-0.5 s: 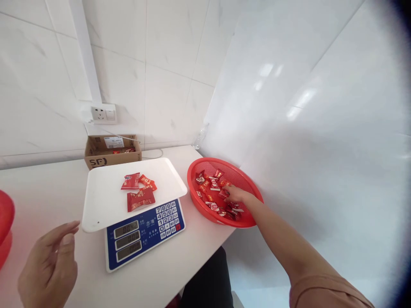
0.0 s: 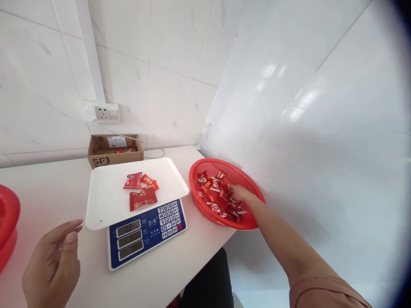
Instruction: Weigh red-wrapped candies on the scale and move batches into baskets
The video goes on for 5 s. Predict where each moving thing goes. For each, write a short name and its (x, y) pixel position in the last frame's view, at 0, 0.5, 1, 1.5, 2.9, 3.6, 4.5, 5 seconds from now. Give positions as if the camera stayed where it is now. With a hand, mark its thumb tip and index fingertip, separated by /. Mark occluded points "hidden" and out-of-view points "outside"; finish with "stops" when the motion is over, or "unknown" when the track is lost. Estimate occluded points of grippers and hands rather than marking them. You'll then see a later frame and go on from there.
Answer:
red candy with white emblem: hidden (222, 179) (132, 190) stops
red candy with white emblem: hidden hidden hidden hidden (205, 178) (155, 183) stops
right hand: (225, 191)/(226, 187) (218, 177)/(217, 176) (146, 179)/(140, 170) (207, 208)/(205, 199) (202, 181)/(202, 178) (156, 190)/(147, 181) (167, 270)/(163, 273) (169, 267)/(165, 272)

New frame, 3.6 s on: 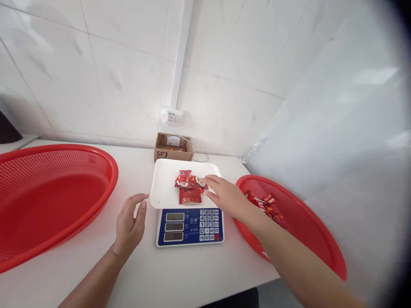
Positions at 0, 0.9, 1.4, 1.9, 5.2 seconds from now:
left hand: (143, 203)/(148, 196) (145, 202)/(149, 195) (183, 194)/(185, 184) (210, 196)/(203, 178) unknown
right hand: (207, 191)/(199, 180) (202, 269)/(197, 270) (204, 268)/(199, 271) (208, 271)/(201, 273) (262, 211)/(261, 208)

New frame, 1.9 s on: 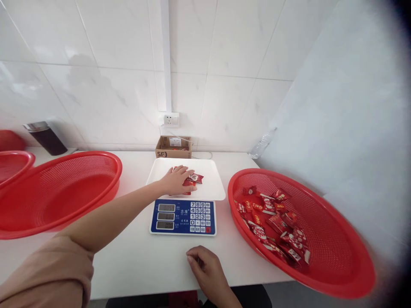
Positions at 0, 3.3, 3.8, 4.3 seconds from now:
long pink and white snack packet: hidden (246, 213) (243, 203) (236, 165)
right hand: (190, 257)/(185, 259) (260, 206)/(262, 204) (242, 202)/(244, 197) (230, 172)/(233, 172)

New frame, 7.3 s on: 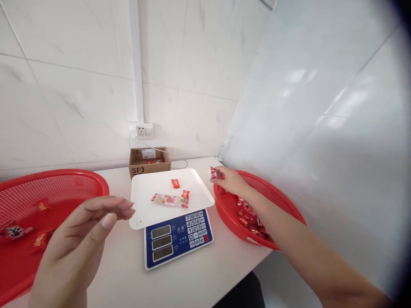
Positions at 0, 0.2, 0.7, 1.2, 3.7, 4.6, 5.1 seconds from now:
long pink and white snack packet: (170, 200) (170, 200) (170, 200) (155, 206) (168, 199) stops
red KitKat packet: (217, 174) (179, 182) (170, 181) stops
red KitKat packet: hidden hidden hidden hidden (218, 184) (172, 197) (172, 197)
left hand: (118, 211)/(121, 203) (111, 217)/(114, 204) (108, 211)/(113, 203) (108, 213)/(113, 203) unknown
right hand: (211, 180)/(210, 173) (175, 191)/(176, 179) (187, 191)/(180, 189) (164, 209)/(155, 203) (214, 184)/(213, 173) (230, 219)/(227, 210) (233, 222)/(231, 213)

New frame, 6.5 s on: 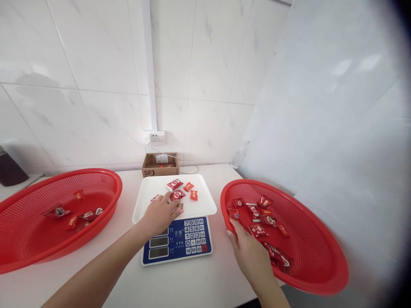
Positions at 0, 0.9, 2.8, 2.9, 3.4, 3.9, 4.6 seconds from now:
long pink and white snack packet: (164, 202) (164, 202) (164, 202) (164, 202) (164, 202) (164, 202) (168, 213)
red KitKat packet: (175, 184) (175, 184) (175, 184) (175, 184) (169, 188) (98, 204) (98, 204)
small orange candy: (194, 195) (195, 198) (183, 204) stops
red KitKat packet: (177, 195) hidden (167, 201) stops
left hand: (180, 209)/(180, 204) (201, 193)/(196, 181) (142, 197)/(138, 185) (151, 192)/(150, 181) (171, 188)/(172, 183) (161, 200)/(163, 190) (162, 206)/(163, 201)

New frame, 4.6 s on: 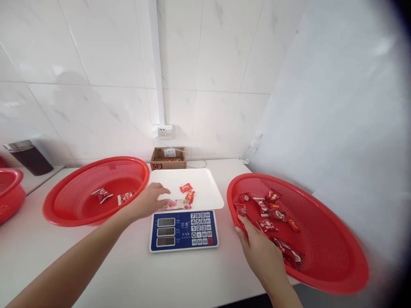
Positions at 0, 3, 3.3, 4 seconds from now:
long pink and white snack packet: (175, 204) (115, 183) stops
red and white patterned candy packets: hidden (266, 215) (260, 200) (186, 185)
right hand: (242, 227)/(239, 217) (262, 213)/(265, 211) (256, 191)/(253, 188) (188, 179)/(189, 176)

